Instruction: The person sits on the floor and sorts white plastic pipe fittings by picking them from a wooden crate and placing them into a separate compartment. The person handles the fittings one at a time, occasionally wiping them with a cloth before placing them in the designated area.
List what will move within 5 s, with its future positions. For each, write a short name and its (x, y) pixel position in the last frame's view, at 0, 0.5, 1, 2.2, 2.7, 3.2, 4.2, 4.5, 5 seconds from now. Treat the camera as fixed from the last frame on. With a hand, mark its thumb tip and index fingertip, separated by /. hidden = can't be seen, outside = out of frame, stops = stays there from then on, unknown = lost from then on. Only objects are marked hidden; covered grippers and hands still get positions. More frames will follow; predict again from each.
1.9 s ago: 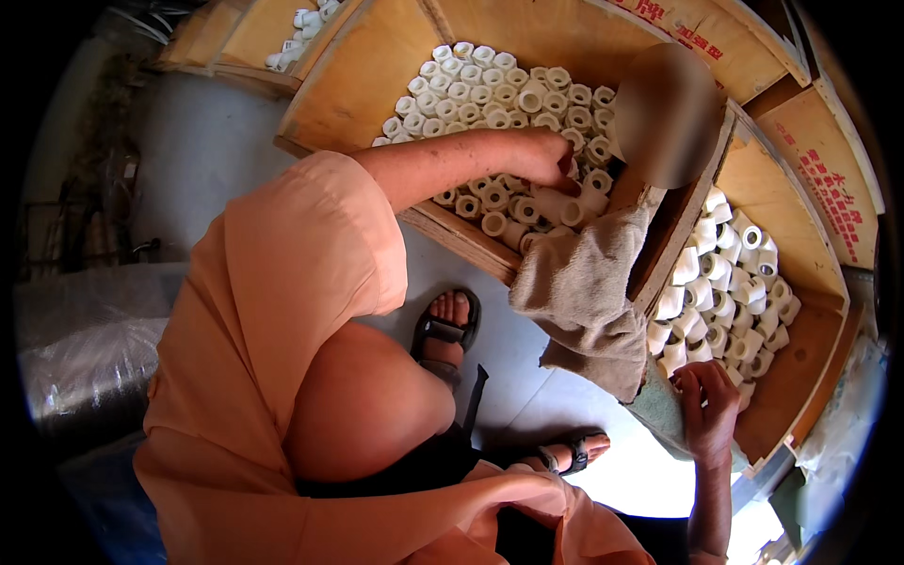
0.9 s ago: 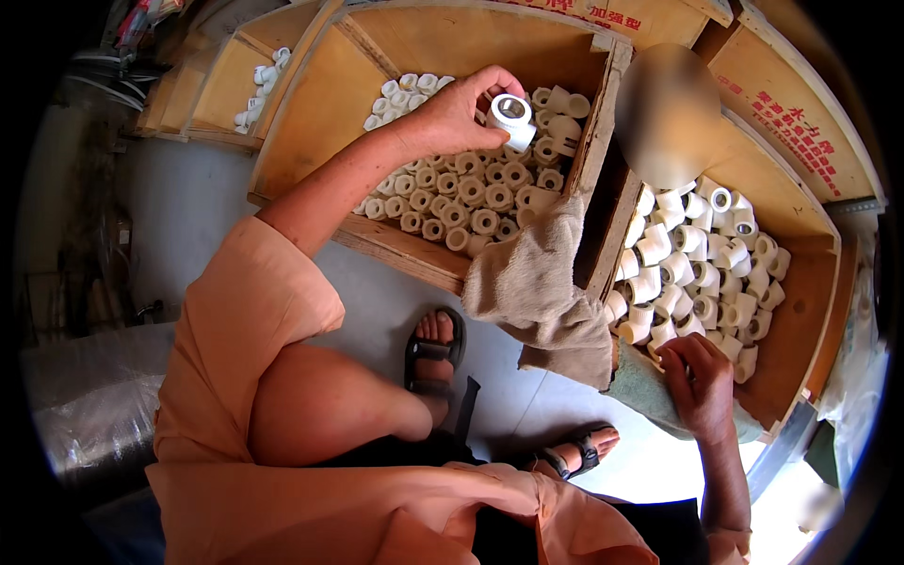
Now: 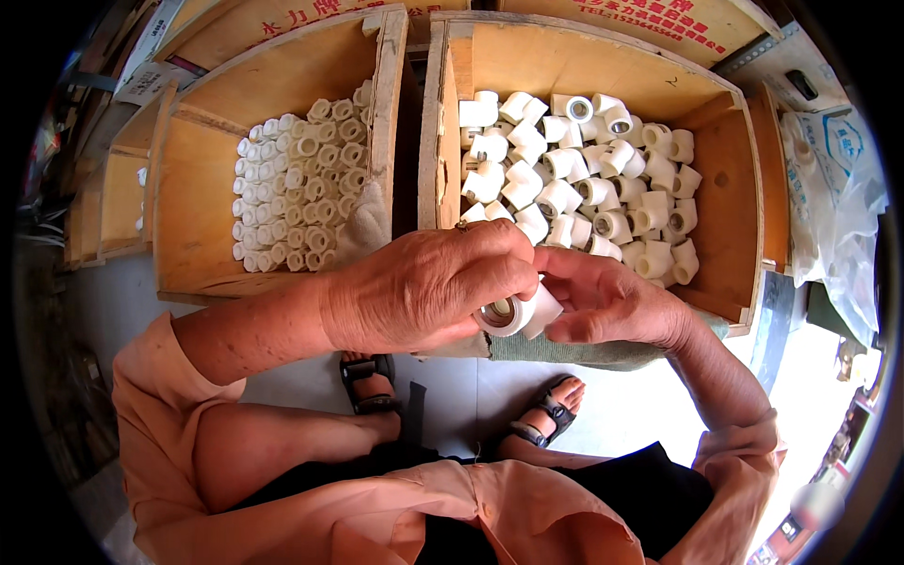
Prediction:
white plastic elbow fitting: (516, 309) (623, 181) (627, 195) hidden hidden hidden hidden hidden hidden
white plastic elbow fitting: hidden hidden hidden (402, 97) (336, 76) (526, 170) (575, 254) (626, 233) (627, 238)
left hand: (484, 320)/(529, 290) (479, 293)/(526, 240) (484, 282)/(524, 245) (383, 111)/(376, 86) (329, 88)/(323, 55) (490, 195)/(503, 130) (509, 285)/(568, 237) (490, 278)/(542, 229) (473, 200)/(519, 153)
right hand: (546, 341)/(505, 259) (615, 204)/(633, 172) (631, 218)/(645, 181) (629, 270)/(623, 254) (623, 272)/(621, 254) (660, 216)/(654, 182) (583, 270)/(582, 234) (635, 246)/(643, 229) (651, 245)/(658, 234)

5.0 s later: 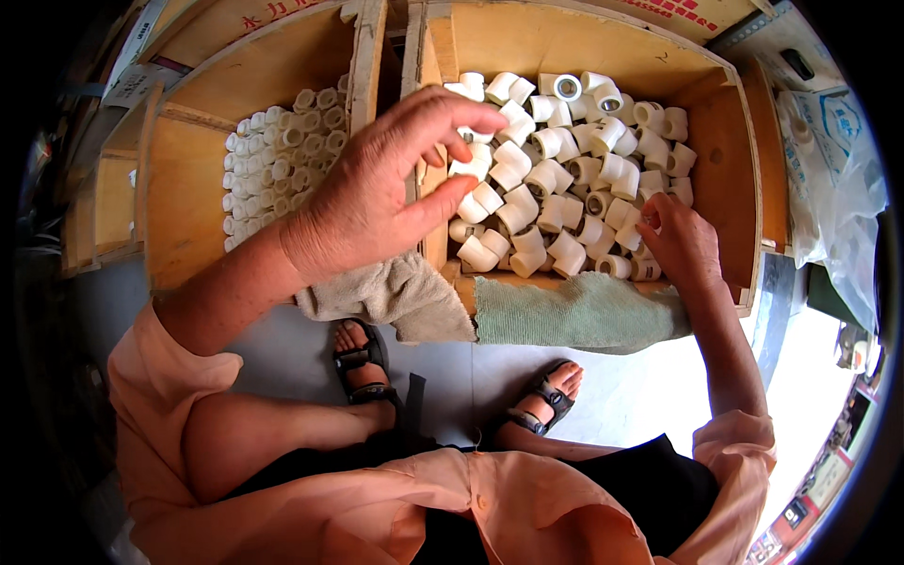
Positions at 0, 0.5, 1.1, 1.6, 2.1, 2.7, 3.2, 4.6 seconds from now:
white plastic elbow fitting: (362, 111) (362, 111) (355, 111) (378, 105) (308, 67) (538, 198) (596, 172) (588, 258)
left hand: (455, 179)/(500, 129) (311, 57)/(318, 40) (358, 113)/(356, 96) (397, 116)/(388, 87) (302, 72)/(306, 50) (510, 224)/(566, 165) (542, 269)/(616, 212) (476, 73)/(489, 59)
right hand: (647, 227)/(655, 216) (657, 222)/(659, 216) (643, 221)/(653, 216) (648, 204)/(658, 207) (635, 195)/(641, 193) (588, 200)/(565, 191) (610, 181)/(604, 165) (613, 266)/(599, 240)

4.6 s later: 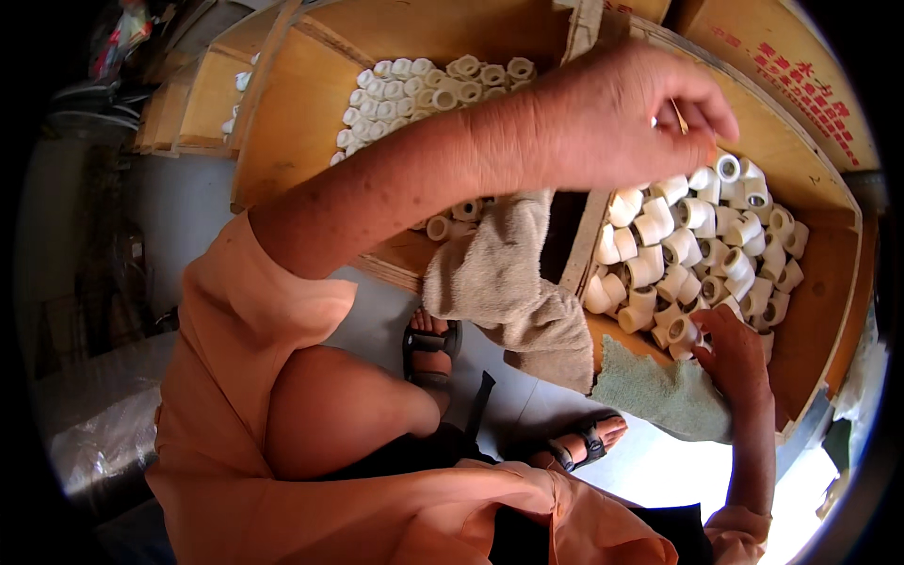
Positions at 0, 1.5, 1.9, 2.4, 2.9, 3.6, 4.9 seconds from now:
white plastic elbow fitting: hidden (533, 197) (518, 127) (554, 67) (692, 268) (711, 273) hidden
left hand: (705, 154)/(715, 142) (545, 192)/(543, 173) (526, 151)/(525, 111) (537, 88)/(556, 29) (657, 273)/(717, 245) (645, 171)/(683, 132) (523, 130)/(526, 128)
right hand: (701, 350)/(701, 322) (721, 311)/(715, 299) (719, 312)/(713, 300) (732, 291)/(730, 269) (686, 301)/(692, 240) (712, 286)/(724, 266) (736, 284)/(739, 261)

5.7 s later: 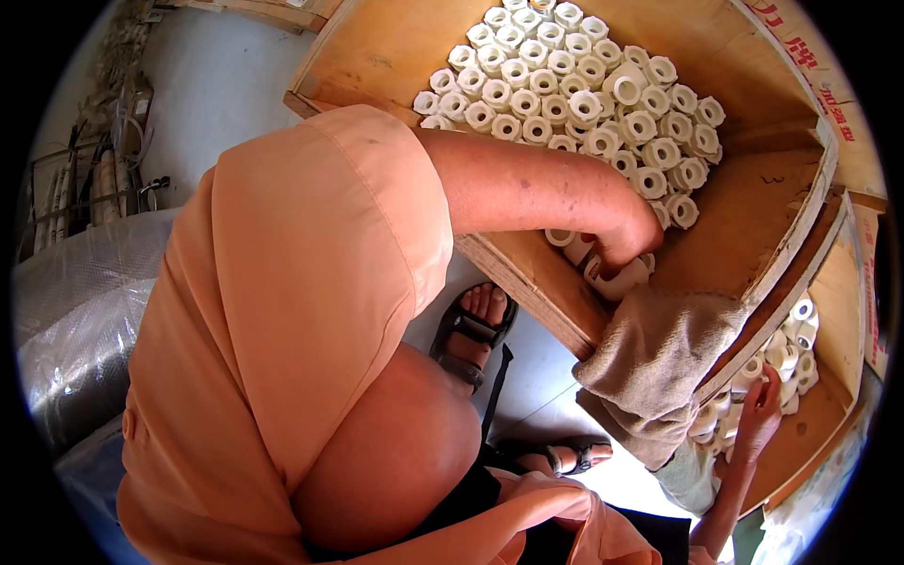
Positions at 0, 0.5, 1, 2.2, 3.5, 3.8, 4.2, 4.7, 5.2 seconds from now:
white plastic elbow fitting: (620, 275) (639, 270) (711, 185) (804, 385) hidden hidden hidden hidden hidden
white plastic elbow fitting: (569, 243) (569, 243) (569, 243) (569, 243) (569, 243) (569, 243) (575, 249) (583, 259) (687, 202)
left hand: (597, 274)/(605, 254) (618, 284)/(607, 263) (690, 190)/(668, 167) (760, 340)/(813, 345) (654, 207)/(658, 209) (610, 243)/(611, 243) (577, 249)/(577, 246) (573, 254)/(580, 246) (653, 218)/(695, 199)
right hand: (761, 386)/(767, 368) (763, 383)/(768, 367) (766, 385)/(777, 368) (798, 368)/(811, 349) (661, 439)/(691, 402) (662, 446)/(687, 414) (661, 447)/(688, 416) (660, 443)/(686, 413) (661, 441)/(682, 410)

